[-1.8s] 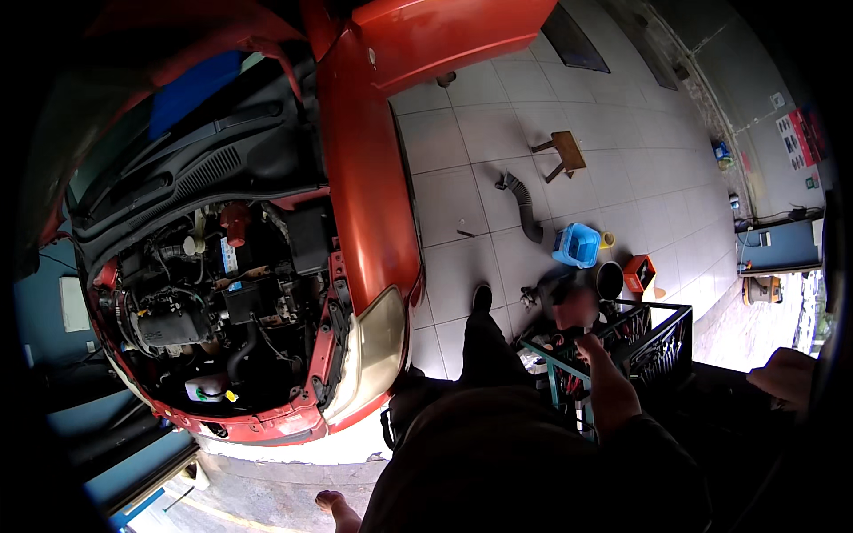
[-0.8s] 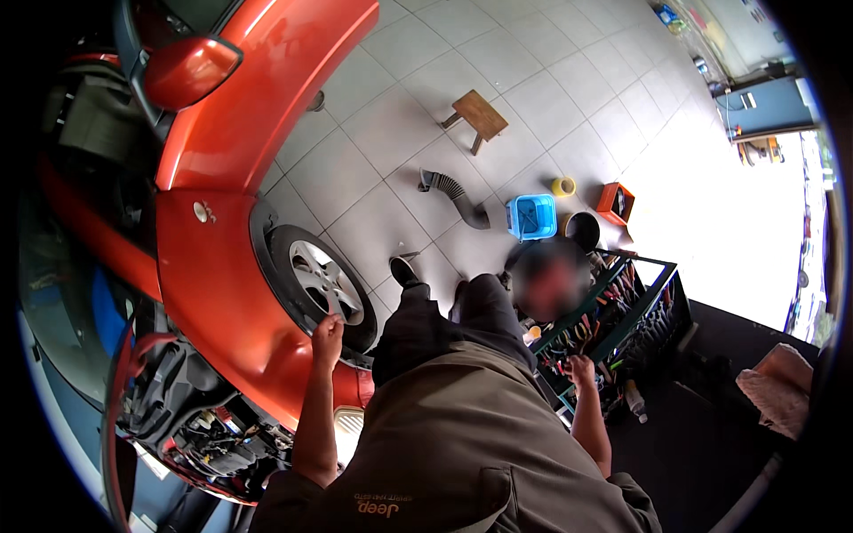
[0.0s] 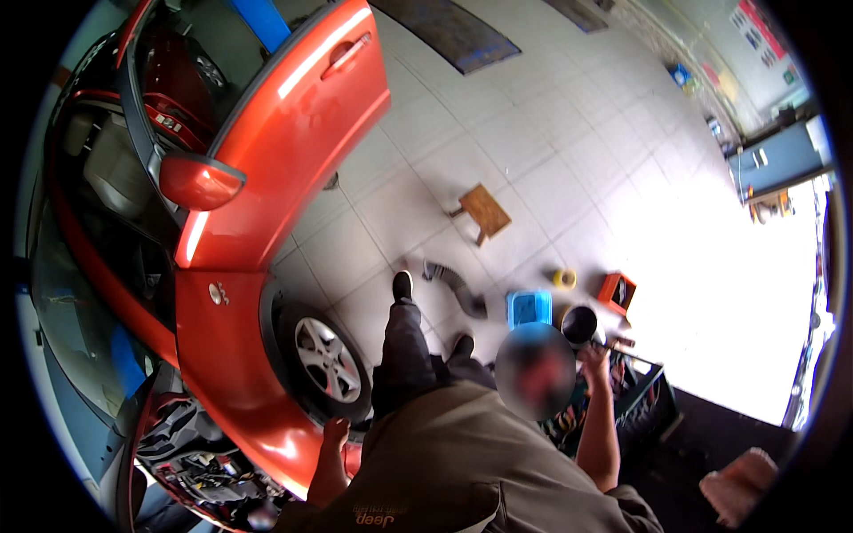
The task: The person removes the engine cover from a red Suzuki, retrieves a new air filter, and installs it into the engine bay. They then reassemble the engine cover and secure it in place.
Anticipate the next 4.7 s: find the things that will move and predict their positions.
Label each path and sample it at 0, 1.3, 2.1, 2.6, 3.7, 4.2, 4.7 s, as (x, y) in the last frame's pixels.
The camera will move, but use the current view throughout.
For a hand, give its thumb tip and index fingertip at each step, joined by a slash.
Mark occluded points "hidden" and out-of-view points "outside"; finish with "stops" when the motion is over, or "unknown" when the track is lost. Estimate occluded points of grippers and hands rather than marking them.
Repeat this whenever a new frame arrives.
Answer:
left hand: (341, 420)/(344, 423) (354, 219)/(354, 231) (387, 74)/(390, 85) (387, 72)/(391, 83) (377, 79)/(378, 82) (353, 76)/(358, 80) (211, 132)/(214, 143)
right hand: (578, 358)/(575, 352) (552, 145)/(551, 150) (535, 35)/(535, 40) outside (294, 38)/(298, 36) (263, 58)/(266, 57) (221, 78)/(224, 77)

